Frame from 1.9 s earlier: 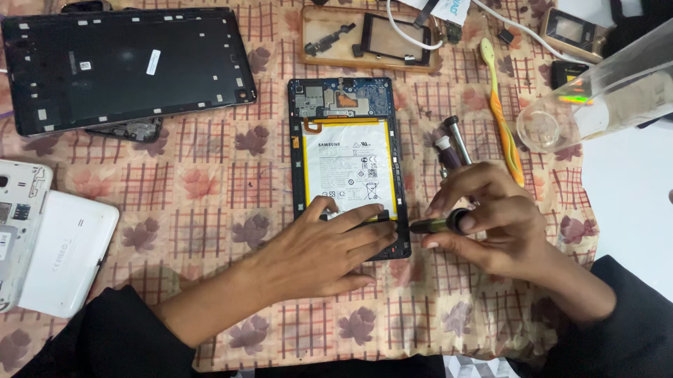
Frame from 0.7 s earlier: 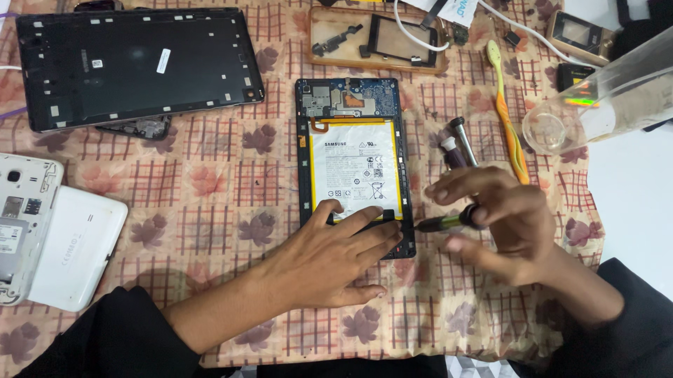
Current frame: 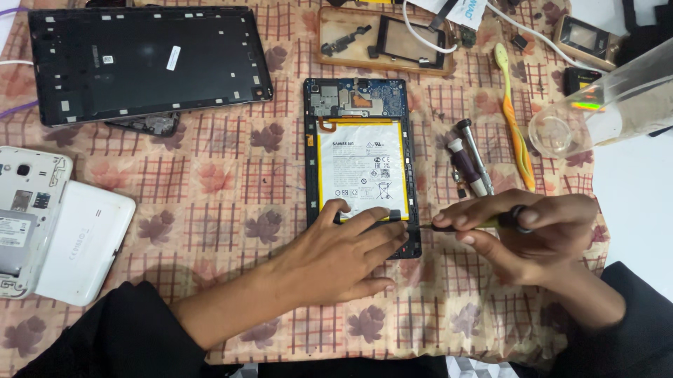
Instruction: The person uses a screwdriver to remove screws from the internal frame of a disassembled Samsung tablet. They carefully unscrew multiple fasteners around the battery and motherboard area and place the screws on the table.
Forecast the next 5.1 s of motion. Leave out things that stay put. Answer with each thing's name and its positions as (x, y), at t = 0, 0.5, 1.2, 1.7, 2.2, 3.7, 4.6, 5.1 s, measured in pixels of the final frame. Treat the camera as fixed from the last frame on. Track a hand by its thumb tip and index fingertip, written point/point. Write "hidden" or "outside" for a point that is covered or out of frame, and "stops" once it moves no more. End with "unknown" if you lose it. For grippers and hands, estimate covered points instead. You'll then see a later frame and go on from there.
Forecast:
green and black screwdriver: (484, 224) (476, 232) (458, 221) (465, 217) (459, 235) (447, 256) (441, 243) (443, 250)
left hand: (385, 287)/(395, 237) (383, 246)/(383, 237) (253, 201)/(262, 198) (366, 262)/(363, 197) (363, 260)/(378, 245) (364, 262)/(377, 242) stops
right hand: (477, 235)/(526, 209) (454, 238)/(517, 221) (443, 234)/(503, 194) (449, 226)/(497, 182) (444, 260)/(497, 208) (443, 274)/(482, 250) (443, 267)/(484, 238) (439, 268)/(481, 242)

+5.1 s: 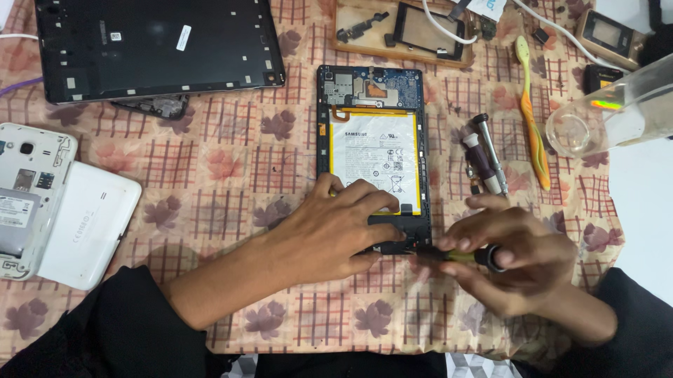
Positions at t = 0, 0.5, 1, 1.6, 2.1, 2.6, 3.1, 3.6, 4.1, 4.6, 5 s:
green and black screwdriver: (457, 255) (455, 260) (459, 257) (479, 265) (512, 253) (424, 269) (421, 267) (428, 242) (533, 165) (520, 154) (460, 198)
black plastic speaker cover: (412, 230) (412, 230) (412, 230) (412, 230) (412, 230) (412, 230) (379, 236) (384, 237) (460, 134) (497, 116) (499, 115)
purple and white screwdriver: (482, 165) (482, 165) (482, 165) (482, 165) (482, 165) (482, 165) (482, 165) (482, 165) (488, 179) (452, 191) (449, 181)
silver screwdriver with black cap: (491, 148) (491, 148) (491, 148) (491, 148) (491, 148) (491, 148) (491, 148) (491, 148) (490, 149) (456, 176) (450, 166)
left hand: (376, 264)/(389, 242) (376, 266)/(389, 240) (374, 264)/(388, 240) (379, 268)/(390, 241) (284, 172)/(311, 179) (260, 192)/(270, 192) (318, 239)/(348, 179) (314, 256)/(351, 177) (343, 256)/(353, 183) (376, 250)/(373, 240) (369, 249)/(370, 247)
right hand: (451, 272)/(499, 250) (439, 272)/(494, 259) (463, 267)/(501, 253) (473, 287)/(459, 266) (466, 256)/(574, 237) (418, 272)/(409, 250) (411, 268)/(403, 239) (408, 265)/(399, 211) (503, 178)/(512, 172) (496, 175)/(514, 139) (455, 200)/(458, 168)

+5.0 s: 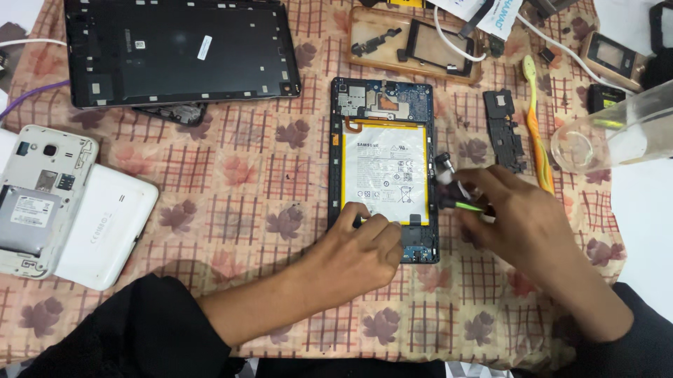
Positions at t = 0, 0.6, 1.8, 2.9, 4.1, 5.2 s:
green and black screwdriver: (466, 206) (486, 178) (429, 251) hidden (440, 100) (427, 107)
purple and white screwdriver: (454, 190) (483, 159) (484, 166) (484, 166) hidden hidden
silver screwdriver with black cap: (455, 176) (487, 143) (492, 156) (492, 156) hidden hidden
left hand: (378, 253)/(378, 251) (367, 251)/(372, 249) (375, 252)/(367, 250) (381, 228)/(381, 197) (382, 251)/(377, 191) (382, 250)/(378, 191)
right hand: (461, 208)/(463, 177) (473, 181)/(480, 158) (423, 268)/(423, 245) (589, 148)/(567, 152) (427, 113)/(470, 69) (413, 120)/(453, 83)

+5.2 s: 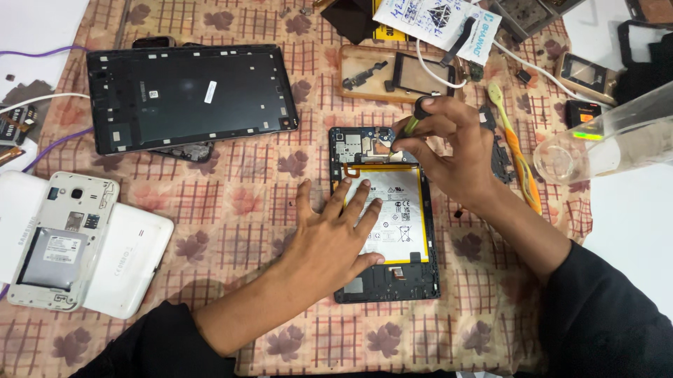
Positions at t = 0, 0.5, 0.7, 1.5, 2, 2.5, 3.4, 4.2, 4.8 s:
left hand: (381, 259)/(374, 204) (382, 255)/(373, 203) (382, 224)/(367, 183) (372, 179)/(366, 157) (369, 179)/(368, 159) (365, 178)/(367, 160) (368, 177)/(368, 159) (368, 179)/(366, 158) (366, 179)/(363, 161)
right hand: (401, 137)/(431, 103) (404, 144)/(432, 99) (407, 135)/(428, 92) (415, 139)/(430, 101) (399, 137)/(432, 94) (415, 137)/(427, 95) (398, 134)/(419, 94) (416, 140)/(427, 100) (414, 136)/(430, 98)

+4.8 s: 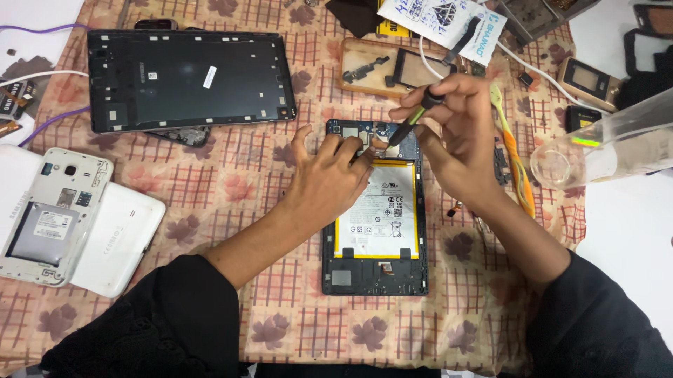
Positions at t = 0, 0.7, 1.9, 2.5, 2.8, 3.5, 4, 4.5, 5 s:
green and black screwdriver: (415, 116) (408, 111) (408, 115) (412, 117) (416, 122) (425, 114) (438, 102) (452, 89) (447, 91)
left hand: (366, 174)/(364, 155) (367, 171)/(367, 153) (362, 171)/(369, 151) (361, 177)/(368, 158) (362, 176)/(369, 156) (367, 175)/(369, 158) (367, 153)/(369, 162) (374, 157)/(380, 153) (372, 157)/(377, 145)
right hand: (417, 132)/(434, 94) (402, 137)/(426, 88) (399, 138)/(419, 88) (402, 135)/(431, 91) (402, 137)/(434, 98) (407, 139)/(447, 90) (413, 122)/(463, 74) (432, 110)/(485, 59) (430, 114)/(477, 59)

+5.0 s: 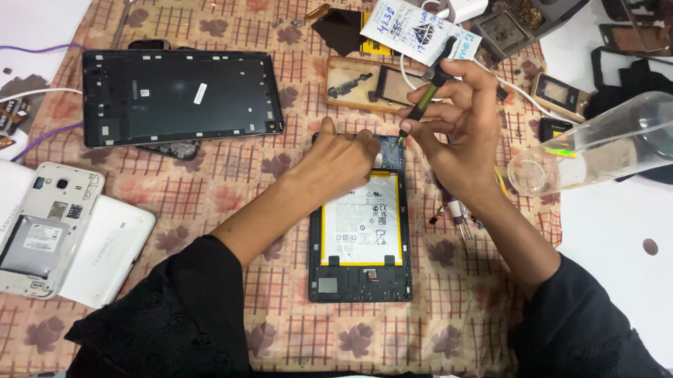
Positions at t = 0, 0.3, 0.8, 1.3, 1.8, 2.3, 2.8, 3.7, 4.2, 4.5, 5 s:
green and black screwdriver: (424, 101) (424, 100) (425, 100) (413, 107) (412, 107) (409, 115) (408, 116) (408, 120) (417, 122) (415, 123) (412, 125)
left hand: (359, 164)/(363, 153) (363, 159)/(365, 149) (364, 163)/(360, 158) (277, 203)/(281, 183) (308, 161)/(308, 162) (370, 163)/(349, 150) stops
right hand: (410, 122)/(448, 71) (409, 123)/(448, 70) (410, 125)/(448, 71) (404, 129)/(430, 73) (400, 133)/(427, 77) (398, 137)/(420, 86) (396, 138)/(418, 88) (402, 144)/(419, 93) (409, 144)/(430, 95) (407, 145)/(427, 97) (405, 145)/(424, 99)

